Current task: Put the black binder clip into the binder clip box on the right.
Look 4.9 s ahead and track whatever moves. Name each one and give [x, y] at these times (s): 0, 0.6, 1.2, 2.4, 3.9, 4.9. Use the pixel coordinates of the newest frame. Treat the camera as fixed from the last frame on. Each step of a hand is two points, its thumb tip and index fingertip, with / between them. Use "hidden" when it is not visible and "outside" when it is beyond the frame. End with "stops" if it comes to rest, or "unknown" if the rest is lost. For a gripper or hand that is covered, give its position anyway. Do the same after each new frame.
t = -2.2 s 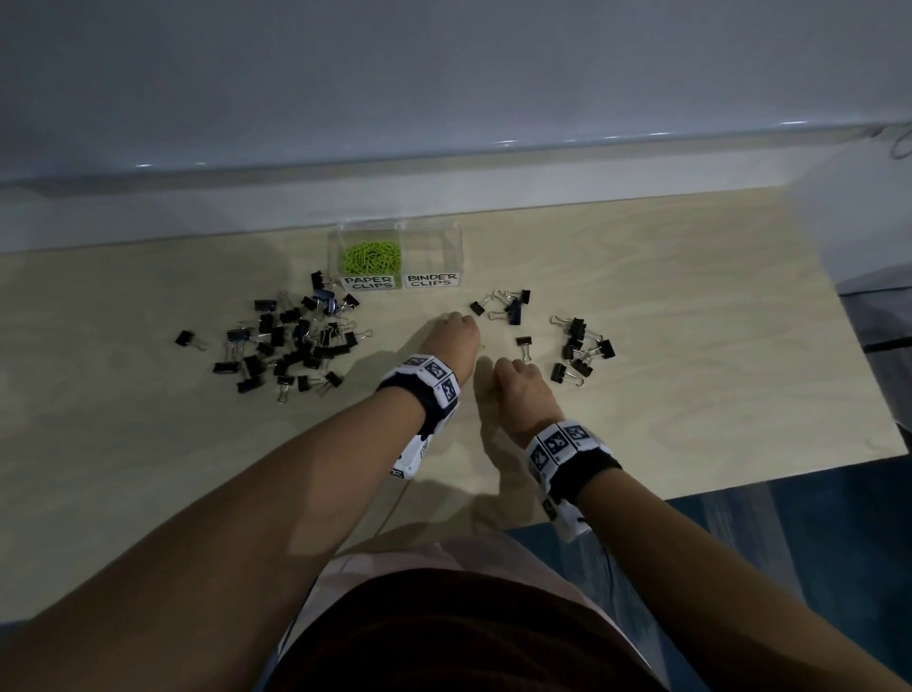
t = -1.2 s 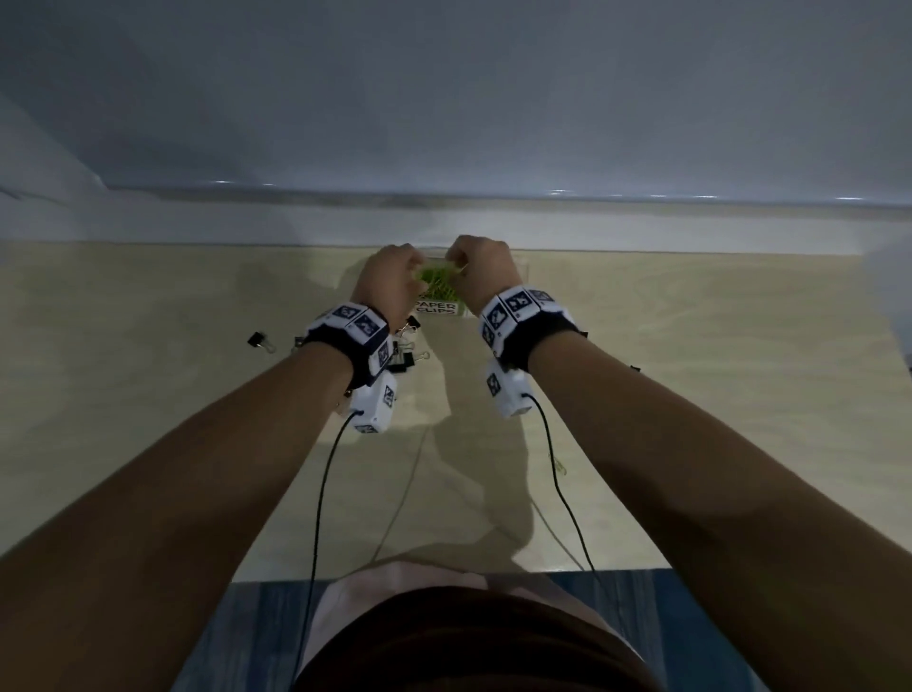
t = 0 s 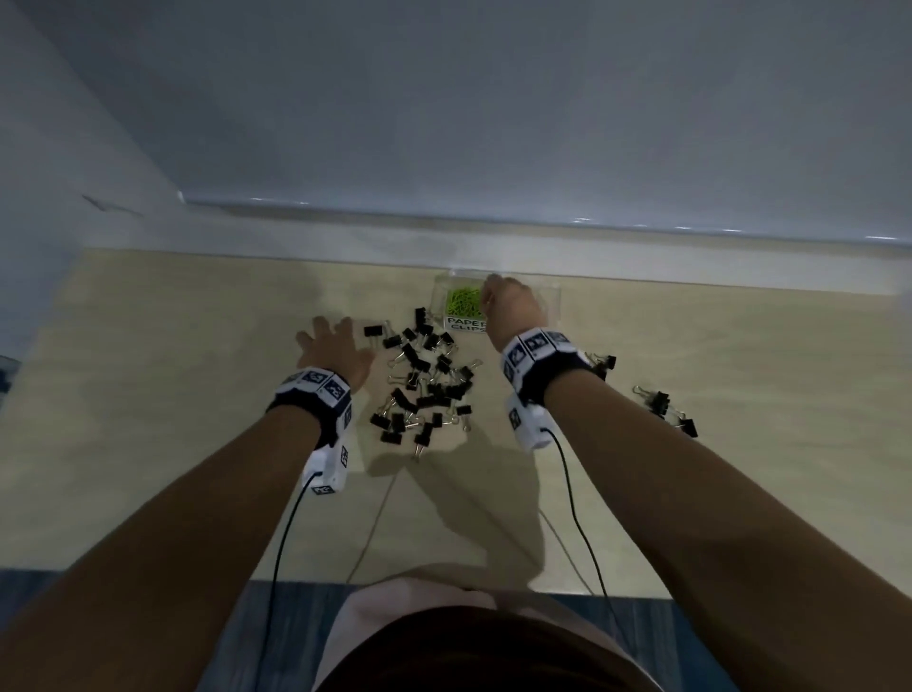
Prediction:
black binder clip: [621, 406] [621, 406] [621, 406] [621, 406] [621, 406] [530, 387]
left hand: [373, 350]/[349, 330] [440, 372]/[415, 322] [446, 385]/[446, 380] [463, 367]/[486, 346] [521, 319]/[524, 314] [478, 398]/[478, 390]
right hand: [495, 307]/[483, 305] [583, 383]/[587, 358] [559, 395]/[552, 387] [572, 376]/[564, 368] [586, 360]/[572, 357] [519, 399]/[509, 381]

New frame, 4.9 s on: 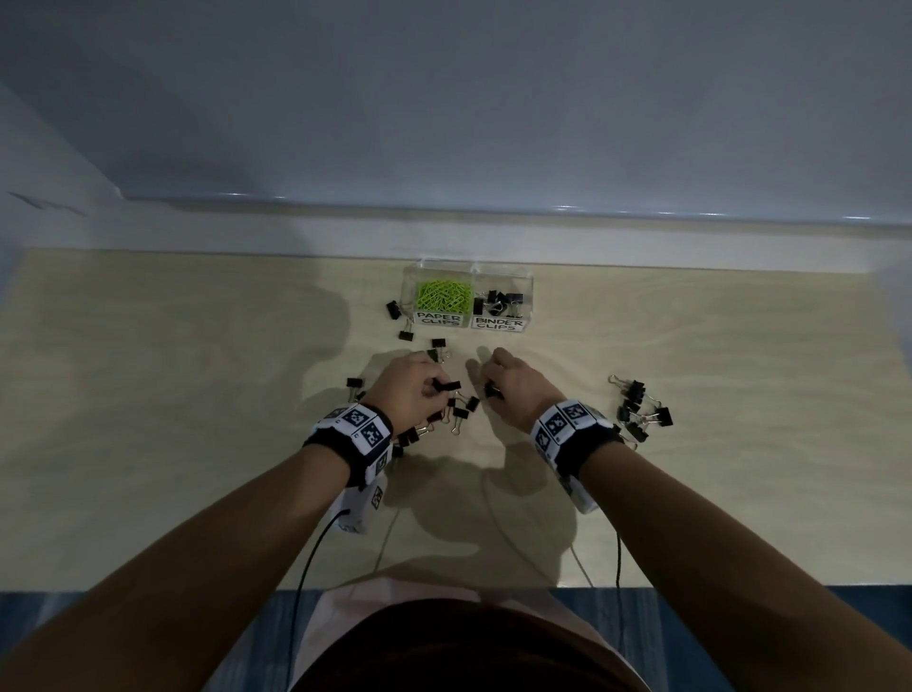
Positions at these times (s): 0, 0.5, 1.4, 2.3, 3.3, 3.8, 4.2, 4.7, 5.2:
left hand: [448, 395]/[449, 386] [512, 288]/[507, 281] [405, 341]/[405, 334] [477, 324]/[479, 324] [414, 391]/[414, 381] [428, 412]/[439, 389] [422, 403]/[427, 390] [491, 297]/[495, 283] [451, 427]/[445, 404]
right hand: [491, 394]/[482, 376] [519, 302]/[527, 289] [434, 368]/[433, 361] [517, 292]/[512, 275] [467, 419]/[472, 403] [480, 437]/[483, 425] [486, 424]/[485, 426] [519, 300]/[519, 281] [458, 430]/[460, 419]

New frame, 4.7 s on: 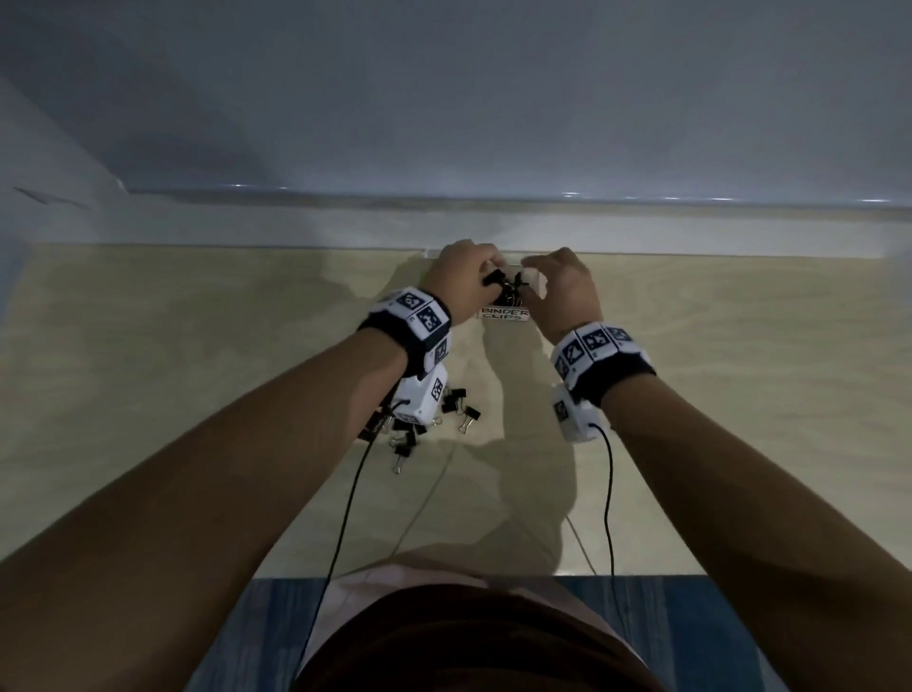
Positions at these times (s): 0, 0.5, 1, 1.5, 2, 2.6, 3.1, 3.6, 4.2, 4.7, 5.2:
left hand: [497, 287]/[501, 272] [458, 418]/[452, 395] [432, 412]/[437, 393] [442, 401]/[440, 393] [481, 347]/[479, 338] [352, 370]/[357, 357] [379, 424]/[379, 395] [388, 412]/[383, 402] [490, 290]/[485, 283] [449, 341]/[457, 326] [385, 449]/[387, 435]
right hand: [526, 289]/[526, 270] [466, 421]/[468, 410] [459, 396]/[458, 379] [467, 401]/[462, 394] [488, 399]/[498, 399] [483, 335]/[474, 329] [404, 415]/[391, 388] [443, 395]/[440, 398] [523, 274]/[522, 274] [449, 461]/[453, 446] [455, 425]/[434, 405]

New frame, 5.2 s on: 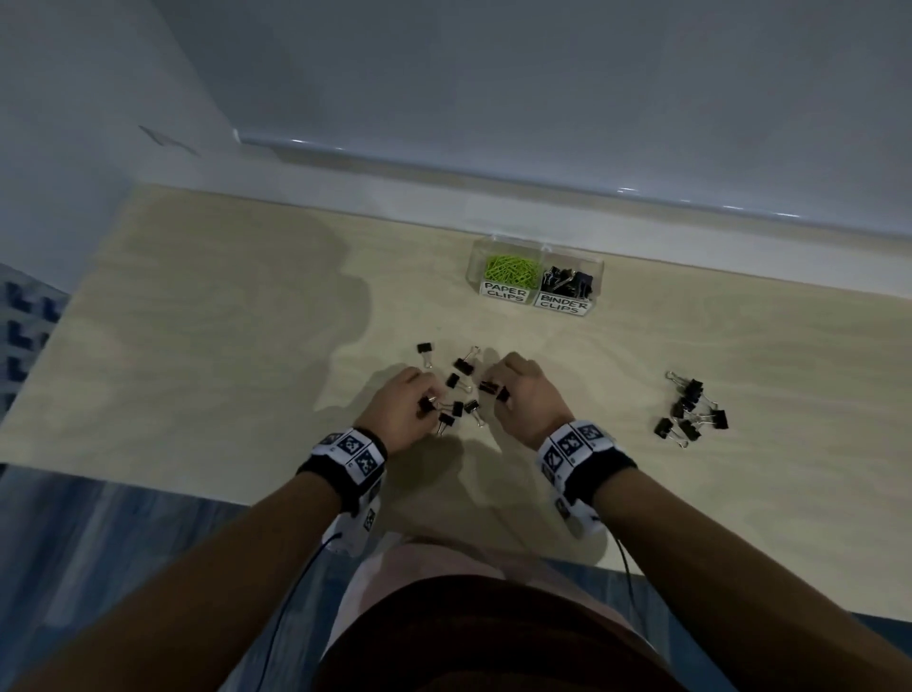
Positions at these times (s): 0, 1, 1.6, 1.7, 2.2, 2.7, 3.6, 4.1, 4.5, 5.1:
black binder clip: [496, 391] [549, 364] [545, 357] [535, 366] hidden hidden hidden hidden hidden hidden
left hand: [434, 415]/[437, 402] [531, 339]/[528, 331] [436, 327]/[440, 315] [420, 357]/[426, 334] [430, 355]/[441, 345] [480, 373]/[461, 359] [560, 264]/[568, 263] [459, 399]/[471, 393] [548, 386]/[563, 377] [669, 442]/[670, 419]
right hand: [504, 402]/[486, 380] [579, 345]/[588, 339] [542, 360]/[542, 349] [531, 380]/[532, 363] [475, 418]/[471, 404] [509, 414]/[505, 412] [548, 356]/[536, 364] [475, 438]/[467, 422] [609, 411]/[602, 406] [706, 435]/[697, 422]

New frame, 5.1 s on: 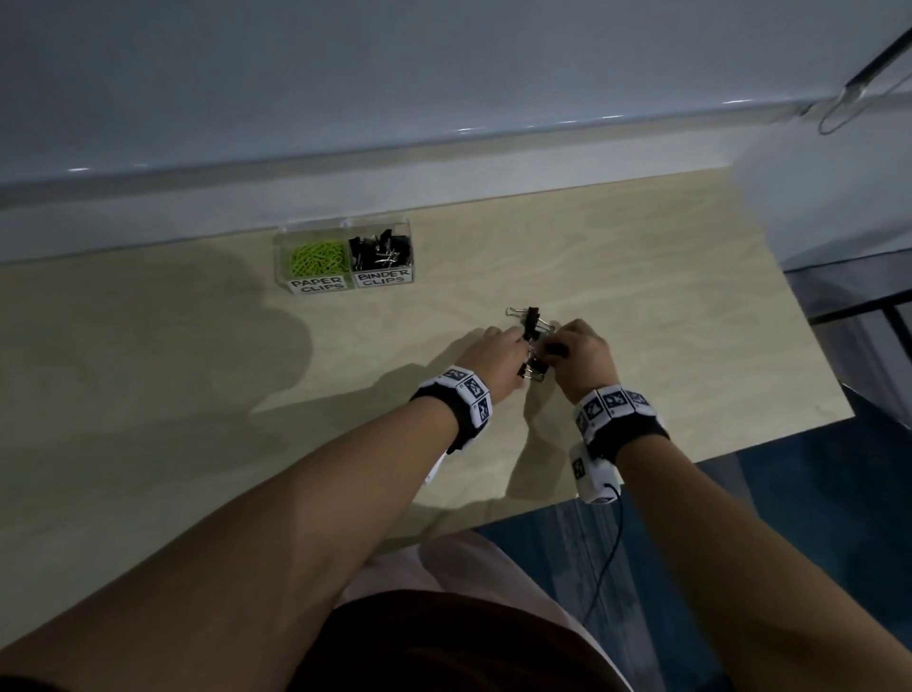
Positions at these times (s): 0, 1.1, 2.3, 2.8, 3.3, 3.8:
black binder clip: hidden [519, 334] [504, 367] [464, 374] [455, 325] [372, 244]
left hand: [523, 377]/[519, 355] [381, 264]/[381, 233] [450, 343]/[451, 338] [406, 349]/[407, 335] [372, 246]/[378, 231] [266, 490]/[279, 485]
right hand: [555, 358]/[544, 348] [512, 290]/[485, 272] [500, 370]/[503, 368] [470, 376]/[462, 366] [445, 335]/[444, 331] [387, 247]/[368, 245]

